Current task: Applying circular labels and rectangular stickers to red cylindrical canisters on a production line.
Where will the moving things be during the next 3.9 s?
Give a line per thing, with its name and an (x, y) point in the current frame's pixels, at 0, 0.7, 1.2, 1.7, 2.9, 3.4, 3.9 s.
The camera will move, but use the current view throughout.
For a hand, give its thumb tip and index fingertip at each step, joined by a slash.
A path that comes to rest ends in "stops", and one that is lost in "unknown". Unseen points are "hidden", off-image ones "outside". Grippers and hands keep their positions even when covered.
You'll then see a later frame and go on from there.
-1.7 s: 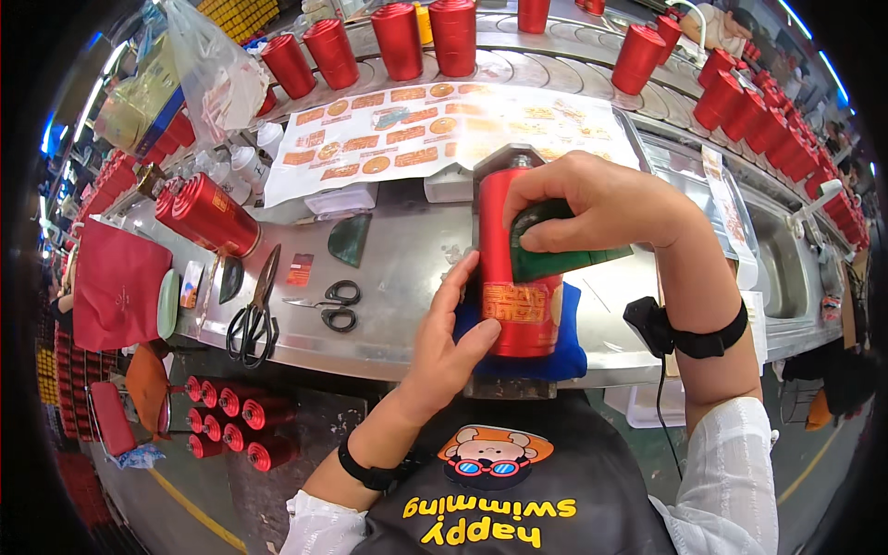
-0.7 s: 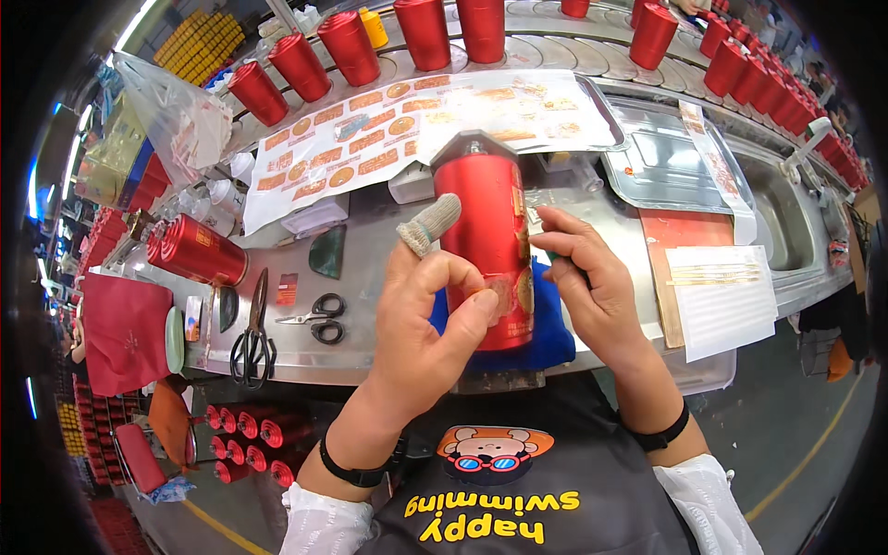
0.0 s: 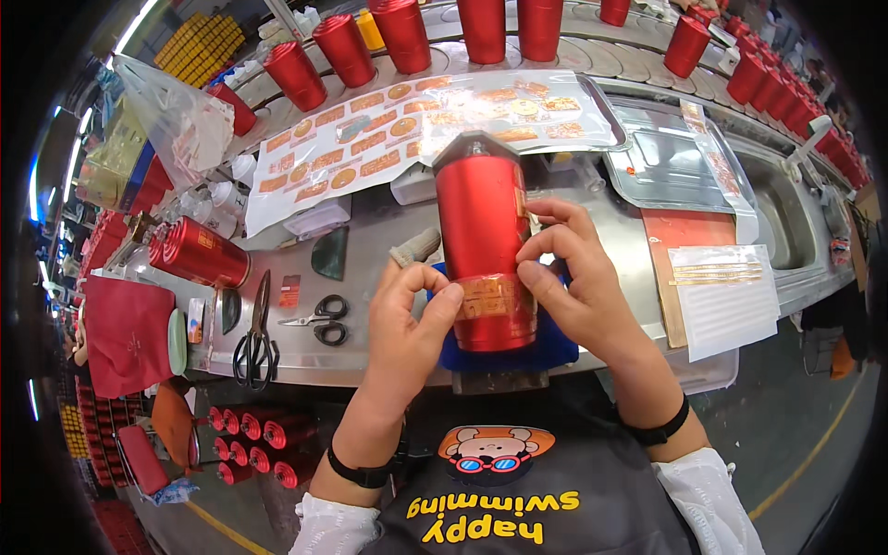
right hand: (516, 280)/(525, 269) (505, 290)/(533, 267) (513, 278)/(530, 264) (494, 297)/(531, 263) (496, 286)/(529, 261) (523, 268)/(529, 259) (510, 281)/(529, 259)

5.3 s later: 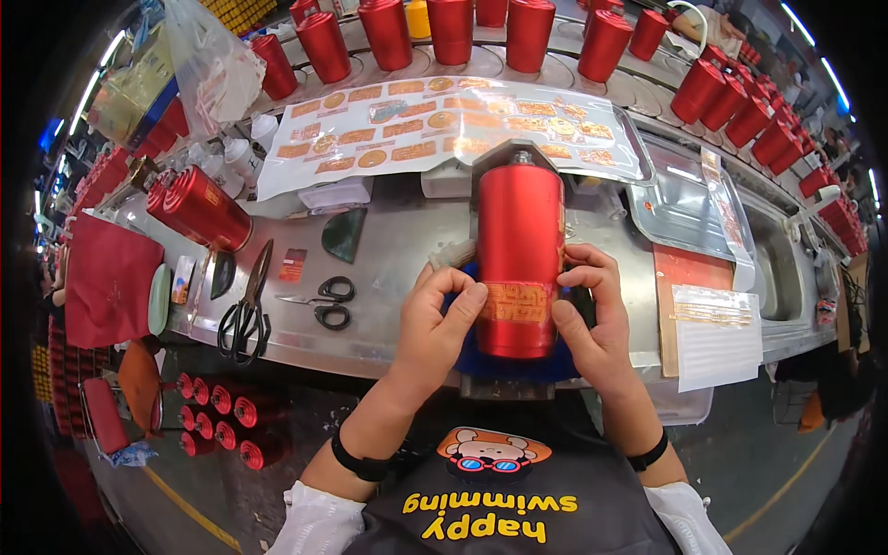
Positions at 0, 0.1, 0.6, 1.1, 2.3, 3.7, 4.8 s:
dark green scraper: (580, 301) (580, 302) (580, 302) (580, 308) (576, 305) (601, 290) (554, 276)
gold patterned rectangular sticker: (516, 301) (514, 302) (512, 301) (499, 296) (499, 299) (500, 296) (529, 299)
left hand: (478, 292)/(474, 303) (477, 296)/(471, 290) (521, 363)/(469, 279) (528, 357)/(549, 326) (494, 352)/(520, 344) (491, 358)/(468, 300) (523, 347)/(479, 271)
right hand: (553, 308)/(562, 282) (552, 307)/(562, 281) (557, 307)/(564, 280) (549, 318)/(562, 269) (548, 319)/(563, 269) (585, 305)/(595, 272) (557, 269)/(561, 248)

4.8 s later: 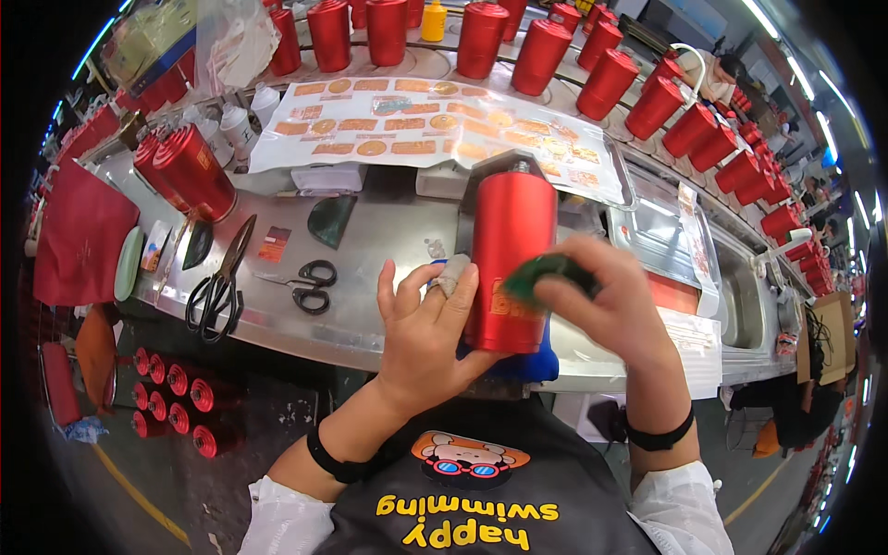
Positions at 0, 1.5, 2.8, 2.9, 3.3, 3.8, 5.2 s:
dark green scraper: (544, 279) (554, 321) (589, 282) (584, 286) (585, 279) (571, 355) (579, 292)
gold patterned rectangular sticker: (515, 300) (487, 294) hidden hidden hidden hidden hidden
left hand: (504, 346)/(471, 267) (501, 313)/(467, 242) (494, 354)/(462, 264) (493, 356)/(457, 264) (497, 351)/(453, 257) (489, 305)/(468, 240) (462, 291)/(457, 254)
right hand: (547, 272)/(552, 253) (561, 307)/(559, 300) (582, 313)/(581, 277) (576, 315)/(568, 282) (550, 319)/(562, 296) (550, 363)/(569, 331) (553, 304)/(558, 305)

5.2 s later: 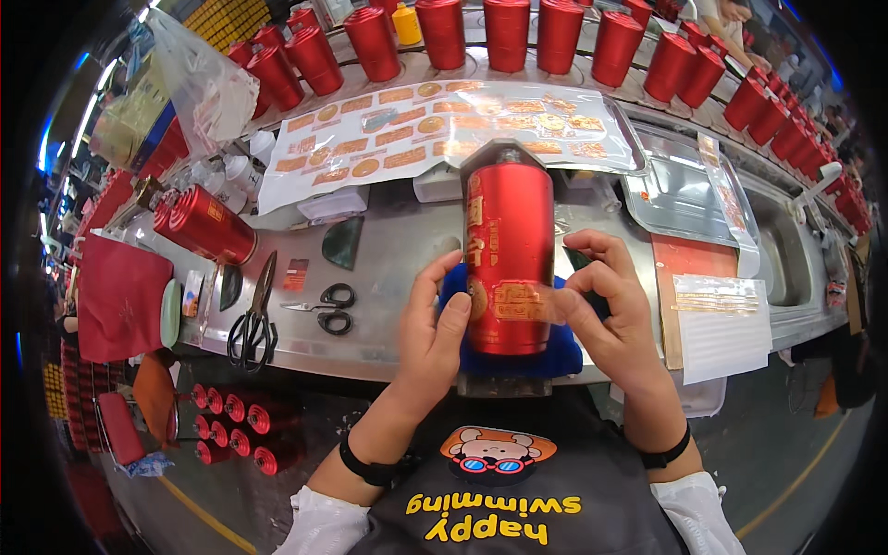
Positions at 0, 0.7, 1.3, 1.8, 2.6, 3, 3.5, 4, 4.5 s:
dark green scraper: (586, 279) (581, 269) (581, 283) (578, 280) (613, 276) (559, 305) (570, 314) (561, 310) (559, 312)
gold patterned rectangular sticker: (524, 301) (530, 299) (524, 299) (524, 299) (527, 300) (519, 300) (512, 297) (516, 298) (508, 293)
left hand: (463, 296)/(458, 258) (506, 286)/(467, 227) (487, 272)/(469, 228) (507, 283)/(468, 227) (507, 282)/(467, 224) (504, 282)/(464, 223) (528, 359)/(451, 248) (500, 359)/(491, 304) (495, 343)/(527, 330)
right hand: (558, 297)/(565, 296) (562, 286)/(572, 291) (553, 286)/(561, 289) (554, 288)/(561, 292) (597, 267)/(599, 247) (565, 288)/(565, 263) (581, 295)/(577, 273) (565, 298)/(566, 273) (567, 298)/(566, 274)

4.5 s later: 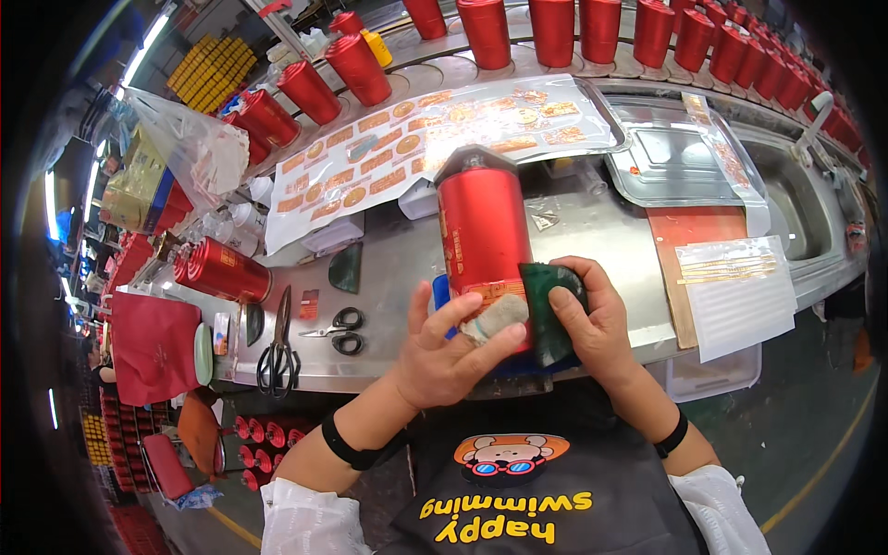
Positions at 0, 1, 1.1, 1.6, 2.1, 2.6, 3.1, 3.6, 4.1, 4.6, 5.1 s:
dark green scraper: (549, 307) (572, 305) (567, 314) (550, 287) (507, 334) (527, 335) (563, 269) (587, 294) (546, 226) (554, 329) (515, 352)
left hand: (492, 345)/(516, 329) (477, 354)/(456, 322) (481, 348)/(455, 309) (482, 358)/(487, 348) (486, 356)/(468, 334) (508, 347)/(463, 278) (496, 349)/(457, 290) (515, 342)/(540, 319) (486, 350)/(441, 299) (495, 347)/(477, 318) (489, 349)/(455, 314)
right hand: (553, 291)/(553, 267) (574, 289)/(568, 265) (567, 299)/(561, 274) (547, 293)/(547, 267) (545, 353)/(519, 341) (545, 348)/(533, 333) (561, 259)/(563, 255) (578, 278)/(579, 272) (537, 260)/(528, 243) (544, 338)/(538, 317) (526, 352)/(506, 340)

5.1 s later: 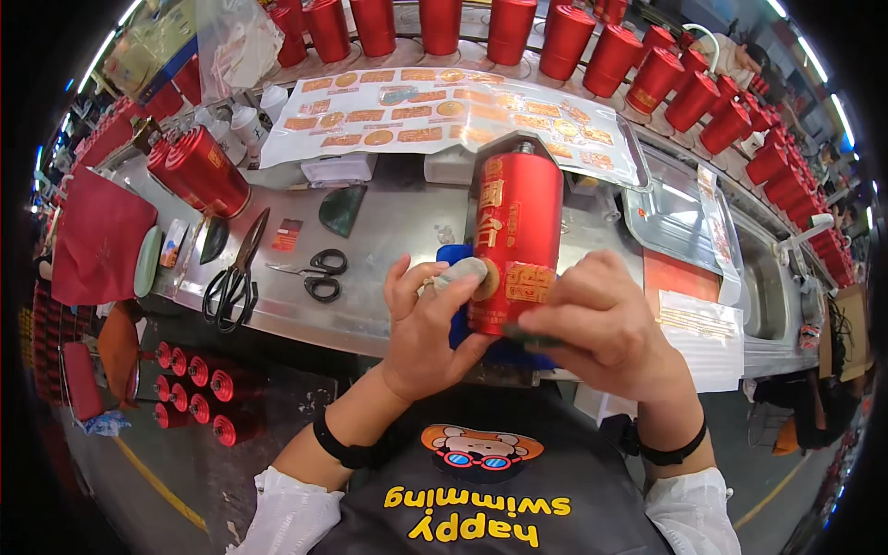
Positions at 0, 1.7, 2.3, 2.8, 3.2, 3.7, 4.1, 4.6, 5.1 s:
dark green scraper: (536, 337) (557, 298) (554, 297) (558, 299) (577, 287) (548, 295) (577, 288) (525, 344) (541, 305)
gold patterned rectangular sticker: (529, 283) (528, 284) (524, 286) (527, 288) (517, 285) (506, 282) (512, 284) (520, 283) (546, 279)
left hand: (487, 331)/(477, 286) (498, 307)/(502, 257) (511, 260)/(487, 201) (511, 326)/(527, 270) (504, 345)/(547, 293) (507, 338)/(481, 244) (505, 338)/(470, 243) (496, 328)/(475, 243) (503, 331)/(472, 236)
right hand: (543, 340)/(534, 323) (564, 273)/(560, 276) (564, 274)/(558, 279) (564, 274)/(559, 276) (596, 270)/(585, 264) (562, 284)/(558, 278) (571, 295)/(576, 284) (544, 352)/(541, 324) (555, 319)/(560, 291)

